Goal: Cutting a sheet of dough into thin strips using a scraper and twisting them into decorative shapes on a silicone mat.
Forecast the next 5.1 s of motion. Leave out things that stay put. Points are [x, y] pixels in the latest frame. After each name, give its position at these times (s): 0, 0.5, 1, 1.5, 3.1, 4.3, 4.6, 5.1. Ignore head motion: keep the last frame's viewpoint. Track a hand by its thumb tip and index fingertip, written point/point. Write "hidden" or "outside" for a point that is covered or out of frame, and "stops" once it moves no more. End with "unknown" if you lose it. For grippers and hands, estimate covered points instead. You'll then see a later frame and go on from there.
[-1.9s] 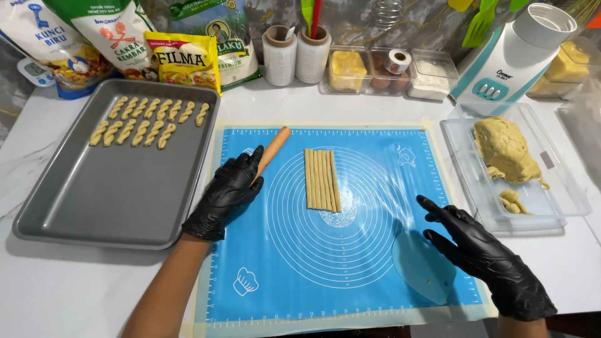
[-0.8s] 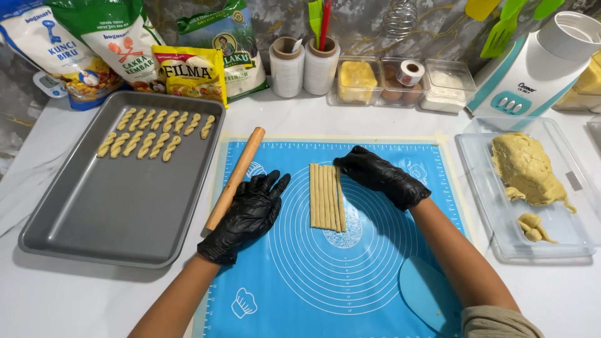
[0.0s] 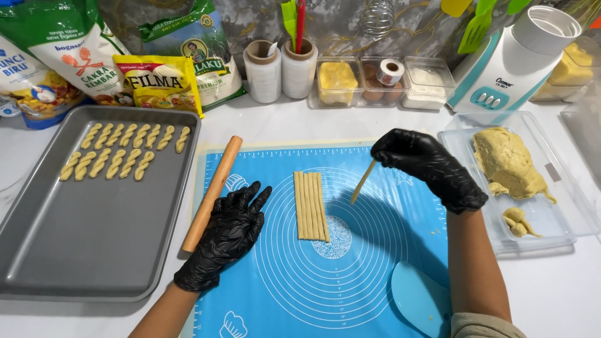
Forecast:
thin dough strip: [362, 182] [391, 136] [394, 144] [385, 147] stops
thin dough strip: [323, 207] [323, 207] [323, 207] [322, 206] [380, 159] stops
thin dough strip: [318, 207] [318, 207] [318, 207] [318, 207] [318, 207] [322, 197] [326, 162] [316, 155]
thin dough strip: [314, 206] [314, 206] [314, 206] [314, 206] [314, 206] [314, 206] [315, 194] [313, 184]
right hand: [374, 156]/[372, 149] [405, 110]/[406, 103] [425, 144]/[424, 139] [320, 179]/[313, 171] [425, 159]/[430, 155] [330, 163]/[324, 159] [330, 133]/[320, 120] [335, 126]/[320, 106]

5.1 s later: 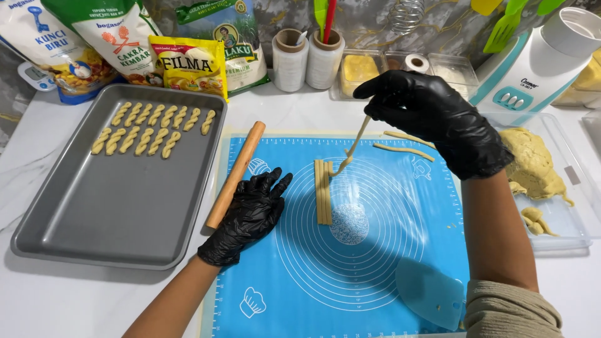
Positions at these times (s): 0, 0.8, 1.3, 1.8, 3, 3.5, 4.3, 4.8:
thin dough strip: [359, 135] [378, 149] [331, 112] [349, 135] stops
thin dough strip: [334, 173] [329, 191] [329, 191] [329, 191] [377, 144] [273, 145] [296, 139] [296, 139]
thin dough strip: [328, 192] [328, 192] [328, 192] [328, 192] [328, 192] [328, 192] [325, 191] [342, 185]
left hand: [285, 203]/[291, 176] [295, 190]/[298, 160] [288, 189]/[297, 166] stops
right hand: [370, 113]/[357, 92] [395, 119]/[382, 96] [358, 93]/[353, 71] [358, 158]/[353, 151] [365, 119]/[363, 108] [290, 121]/[292, 117] [324, 169]/[314, 158] [357, 162]/[338, 143]

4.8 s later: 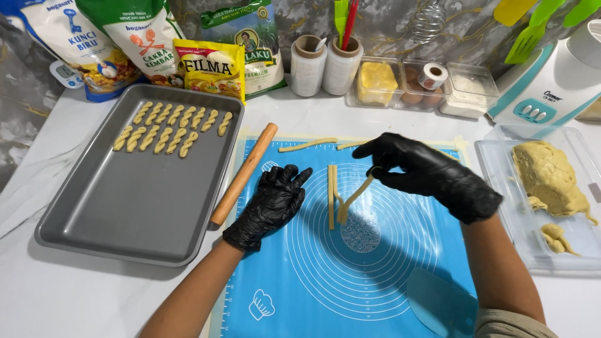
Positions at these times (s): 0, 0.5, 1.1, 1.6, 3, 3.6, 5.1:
thin dough strip: [358, 192] [406, 160] [411, 175] [440, 160] [448, 168] [448, 173] [448, 173]
thin dough strip: [339, 198] [374, 177] [383, 183] [359, 161] [301, 153] [354, 186] [387, 153]
left hand: [302, 192]/[310, 170] [302, 192]/[310, 170] [374, 180]/[383, 179] [337, 162]/[349, 155] [278, 160]/[287, 130] [329, 184]/[344, 163] [322, 183]/[324, 155]
right hand: [374, 170]/[355, 150] [420, 145]/[405, 123] [434, 164]/[417, 138] [503, 162]/[509, 123] [481, 163]/[475, 147] [353, 228]/[335, 181] [411, 134]/[413, 130]

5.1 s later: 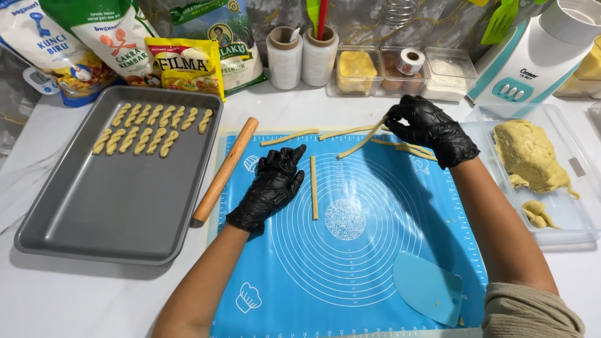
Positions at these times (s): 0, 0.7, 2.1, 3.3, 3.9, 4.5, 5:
light blue dough scraper: [428, 287] [428, 287] [428, 287] [428, 287] [428, 287] [436, 294] [475, 231]
thin dough strip: [315, 188] [312, 192] [354, 223] [348, 217] stops
left hand: [303, 176]/[304, 148] [302, 174]/[297, 146] [332, 223]/[334, 209] [352, 266]/[352, 221] [344, 261]/[351, 218] [327, 266]/[333, 222] [332, 266]/[336, 221]
right hand: [389, 122]/[390, 117] [309, 165]/[303, 155] [378, 220]/[370, 214] [354, 280]/[352, 226] [361, 263]/[351, 219] [382, 293]/[367, 237] [433, 256]/[419, 221]

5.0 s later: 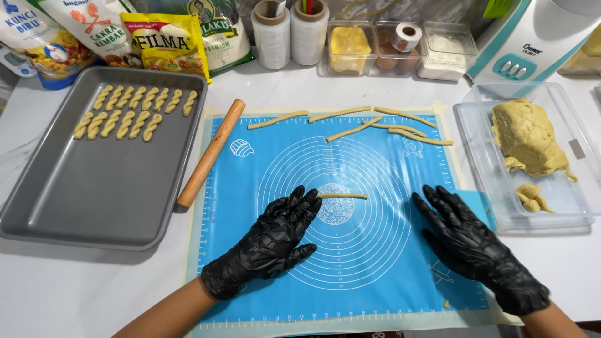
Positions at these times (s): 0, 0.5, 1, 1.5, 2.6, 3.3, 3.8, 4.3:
thin dough strip: [332, 195] [323, 172] [325, 170] [323, 169] [321, 169] [330, 199] [327, 197] [325, 195]
left hand: [316, 247]/[322, 202] [320, 195]/[317, 155] [321, 198]/[320, 155] [317, 196]/[318, 155] [309, 194]/[315, 156] [308, 243]/[322, 207] [313, 217]/[316, 175] [308, 243]/[316, 202]
right hand: [421, 237]/[408, 203] [321, 203]/[320, 158] [330, 198]/[324, 156] [330, 197]/[321, 160] [336, 192]/[324, 162] [348, 239]/[331, 210] [327, 220]/[317, 175] [337, 243]/[322, 206]

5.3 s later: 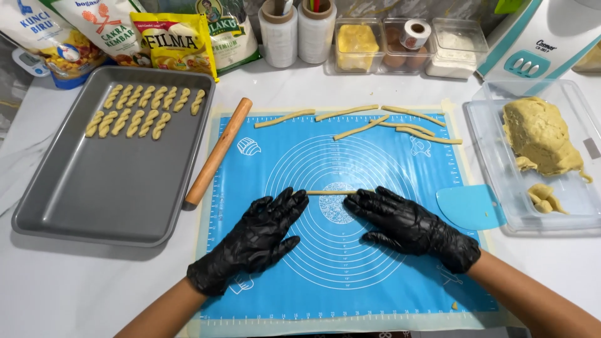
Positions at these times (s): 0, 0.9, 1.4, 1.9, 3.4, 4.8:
thin dough strip: [332, 192] [333, 192] [335, 208] stops
left hand: [301, 235]/[310, 199] [291, 222]/[305, 194] [290, 212]/[309, 196] [313, 184]/[306, 148] [314, 226]/[311, 181] [332, 260]/[315, 209]
right hand: [361, 236]/[345, 206] [375, 205]/[368, 185] [375, 208]/[376, 203] [384, 258]/[379, 215] [363, 283]/[366, 227] [353, 241]/[348, 200]

